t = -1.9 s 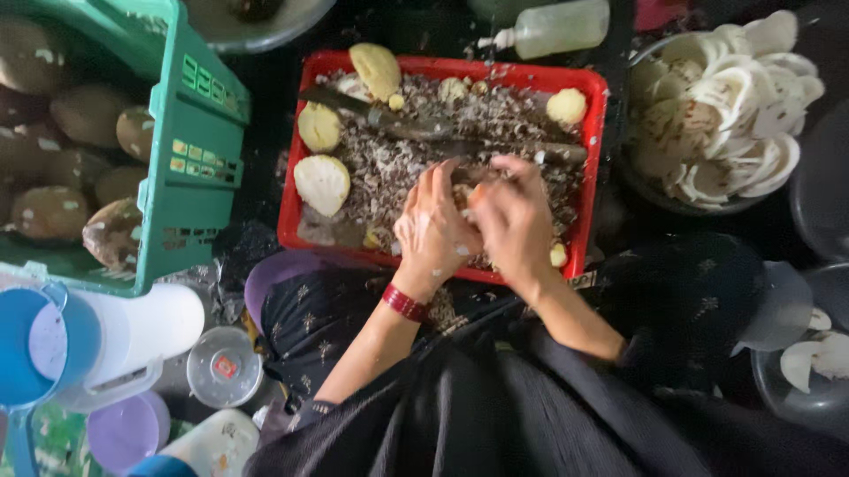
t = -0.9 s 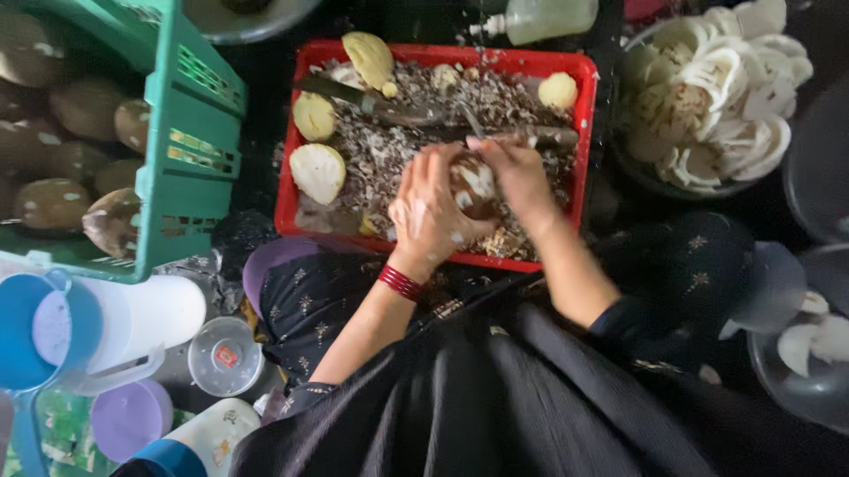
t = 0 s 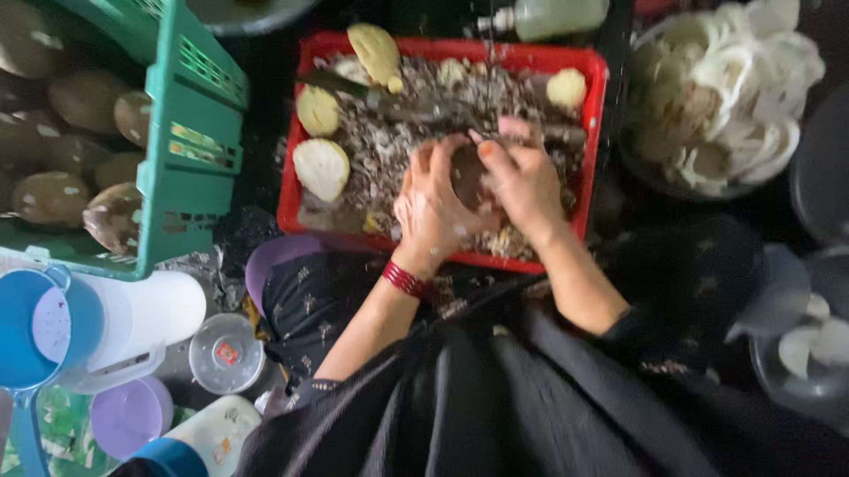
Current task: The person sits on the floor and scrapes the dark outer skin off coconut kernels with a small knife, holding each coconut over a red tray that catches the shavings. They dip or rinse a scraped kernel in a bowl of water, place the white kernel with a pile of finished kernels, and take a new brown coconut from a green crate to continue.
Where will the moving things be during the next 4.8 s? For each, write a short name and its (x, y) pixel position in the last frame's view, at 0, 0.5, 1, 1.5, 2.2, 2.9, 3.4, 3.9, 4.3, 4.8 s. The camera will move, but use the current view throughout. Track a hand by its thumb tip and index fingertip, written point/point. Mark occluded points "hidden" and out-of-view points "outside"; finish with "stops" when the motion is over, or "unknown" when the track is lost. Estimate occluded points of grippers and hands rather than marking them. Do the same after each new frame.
small black-handled knife: (480, 140) (461, 193) (483, 145) (478, 140) (466, 159) (490, 135) (479, 139) (492, 141) (500, 143) (475, 157)
left hand: (493, 214)/(461, 141) (471, 197)/(455, 126) (483, 232)/(459, 150) (492, 220)/(456, 141) (476, 210)/(454, 137) (496, 232)/(446, 127) (478, 221)/(462, 134) (482, 218)/(460, 144) (478, 237)/(441, 136) (490, 204)/(469, 143)
right hand: (482, 162)/(477, 155) (477, 192)/(476, 181) (489, 168)/(479, 160) (492, 147)/(485, 145) (471, 176)/(473, 166) (499, 146)/(485, 141) (473, 154)/(469, 140) (462, 178)/(465, 161) (507, 160)/(494, 154) (481, 169)/(479, 149)

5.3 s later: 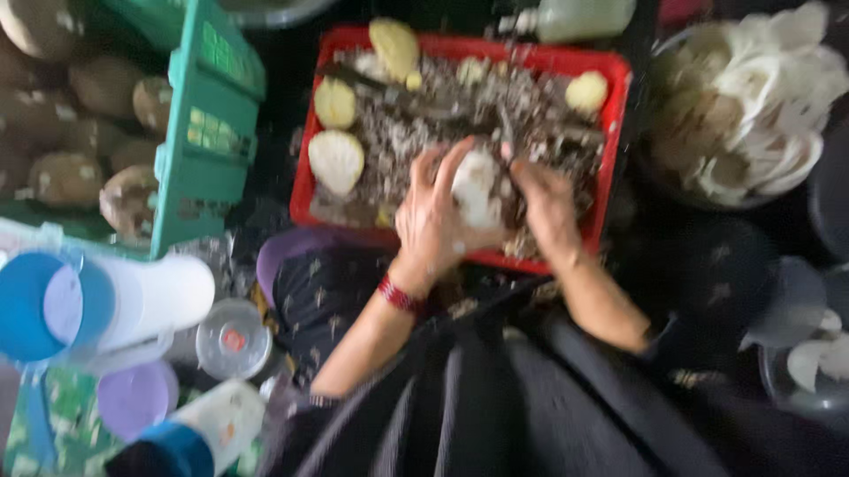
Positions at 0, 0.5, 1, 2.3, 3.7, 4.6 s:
small black-handled knife: (509, 140) (503, 133) (464, 177) (511, 133) (517, 136) (506, 152)
left hand: (507, 237)/(462, 144) (503, 219)/(474, 147) (497, 226)/(475, 142) (497, 221)/(468, 143) (493, 235)/(473, 155) (506, 196)/(469, 138)
right hand: (518, 164)/(507, 160) (498, 160)/(491, 146) (490, 169)/(494, 170) (511, 151)/(499, 148) (527, 150)/(504, 149) (511, 165)/(503, 156)

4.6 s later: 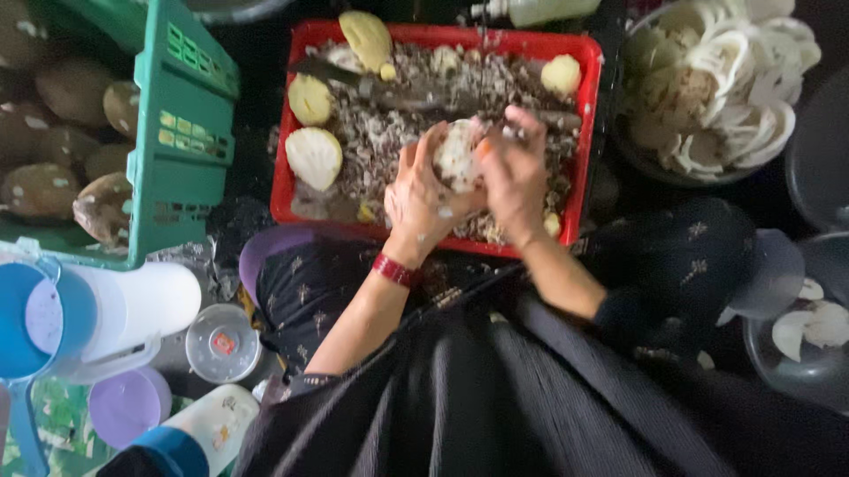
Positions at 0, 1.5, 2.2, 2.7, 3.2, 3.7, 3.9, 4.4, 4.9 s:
partly scraped coconut kernel: (458, 158) (463, 168) (464, 170) (467, 169) (468, 170) (466, 176) (463, 165) stops
small black-handled knife: (483, 138) (480, 134) (472, 126) (462, 168) (483, 112) (506, 128) (491, 130) (499, 120) (512, 115)
left hand: (485, 181)/(445, 126) (487, 205)/(456, 131) (465, 197)/(449, 129) (481, 193)/(459, 121) (484, 209)/(457, 131) (480, 226)/(456, 140) (487, 208)/(450, 124) (482, 211)/(454, 141) (472, 214)/(431, 135)
right hand: (489, 151)/(480, 142) (486, 140)/(479, 134) (480, 148)/(481, 142) (488, 153)/(489, 128) (481, 130)/(470, 124) (513, 129)/(492, 130) (495, 148)/(490, 135) (504, 135)/(495, 122) (509, 132)/(498, 130)

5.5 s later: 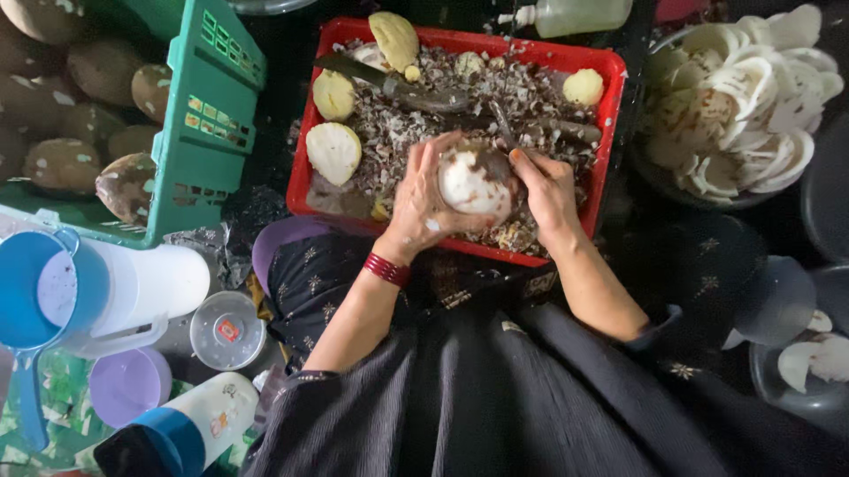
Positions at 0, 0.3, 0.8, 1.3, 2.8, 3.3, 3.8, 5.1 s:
partly scraped coconut kernel: (474, 182) (476, 177) (497, 181) (487, 172) (490, 181) (493, 177) (477, 178) (476, 180)
small black-handled knife: (508, 139) (469, 171) (503, 133) (486, 138) (496, 134) (495, 125) (514, 118) (515, 145)
left hand: (496, 224)/(458, 130) (505, 209)/(473, 129) (493, 198)/(483, 141) (498, 214)/(470, 142) (505, 220)/(473, 154) (506, 207)/(476, 148) (498, 222)/(464, 149) (503, 209)/(447, 148)
right hand: (515, 149)/(504, 143) (494, 173)/(497, 154) (504, 136)/(494, 143) (503, 146)/(507, 153) (500, 140)/(497, 143) (492, 139)/(489, 128) (510, 150)/(496, 150) (525, 140)/(508, 149)

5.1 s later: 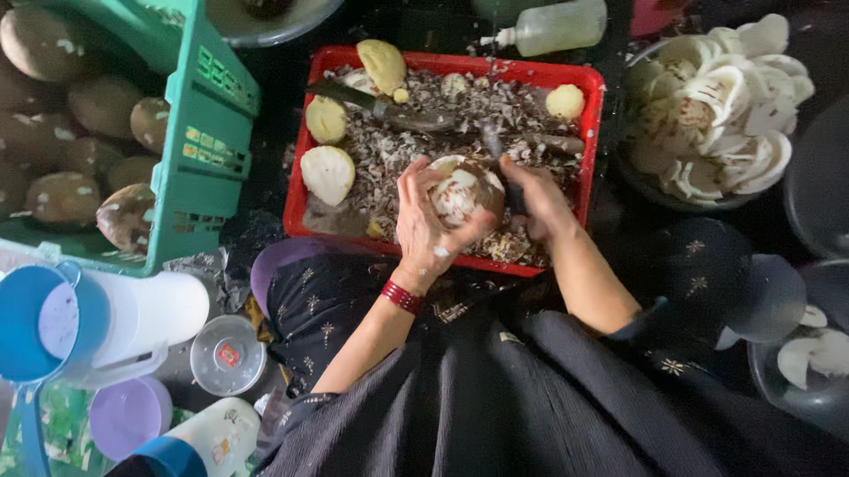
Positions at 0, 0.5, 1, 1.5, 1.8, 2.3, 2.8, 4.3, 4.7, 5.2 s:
small black-handled knife: (500, 159) (482, 145) (451, 178) (466, 150) (498, 134) (450, 186) (484, 148) (473, 147) (498, 140) (495, 148)
left hand: (492, 221)/(434, 165) (486, 241)/(457, 171) (489, 235)/(460, 161) (479, 234)/(462, 158) (498, 235)/(432, 160) (476, 208)/(446, 141) (481, 220)/(454, 146) (484, 212)/(459, 153) (493, 224)/(437, 170) (488, 231)/(451, 147)
right hand: (509, 154)/(494, 163) (483, 168)/(477, 168) (470, 179)/(468, 159) (476, 168)/(475, 154) (514, 153)/(490, 152) (470, 186)/(469, 164) (478, 162)/(468, 146) (482, 164)/(480, 163) (506, 153)/(496, 152) (497, 159)/(487, 154)

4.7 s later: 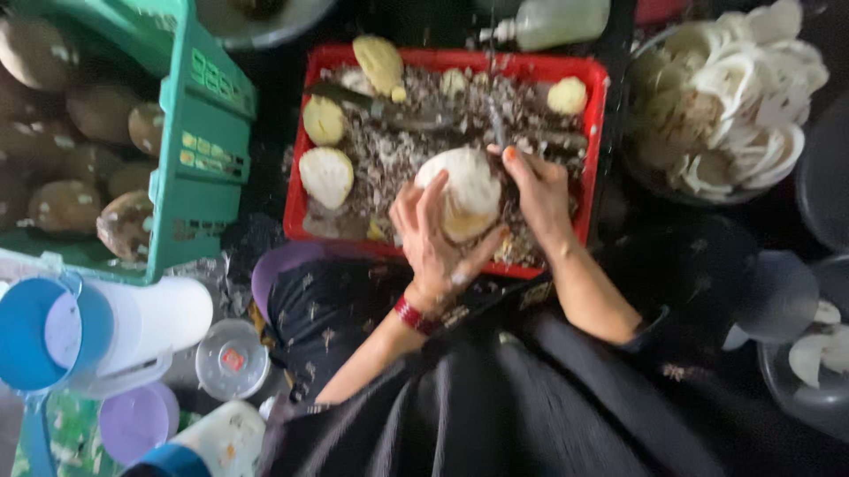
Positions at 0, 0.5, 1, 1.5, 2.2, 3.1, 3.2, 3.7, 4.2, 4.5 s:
small black-handled knife: (501, 139) (498, 148) (463, 172) (508, 142) (487, 137) (516, 139) (483, 168) (480, 157) (500, 148) (506, 147)
left hand: (497, 226)/(437, 172) (492, 233)/(452, 148) (483, 215)/(464, 142) (502, 226)/(455, 139) (486, 228)/(468, 154) (489, 245)/(470, 157) (492, 225)/(464, 145) (483, 221)/(456, 158) (488, 224)/(450, 156) (486, 241)/(431, 162)
right hand: (510, 152)/(499, 152) (500, 159)/(490, 154) (481, 160)/(480, 151) (506, 167)/(497, 163) (487, 150)/(489, 144) (514, 154)/(502, 150) (492, 187)/(488, 170) (480, 177)/(484, 180) (504, 152)/(495, 154) (511, 159)/(498, 157)

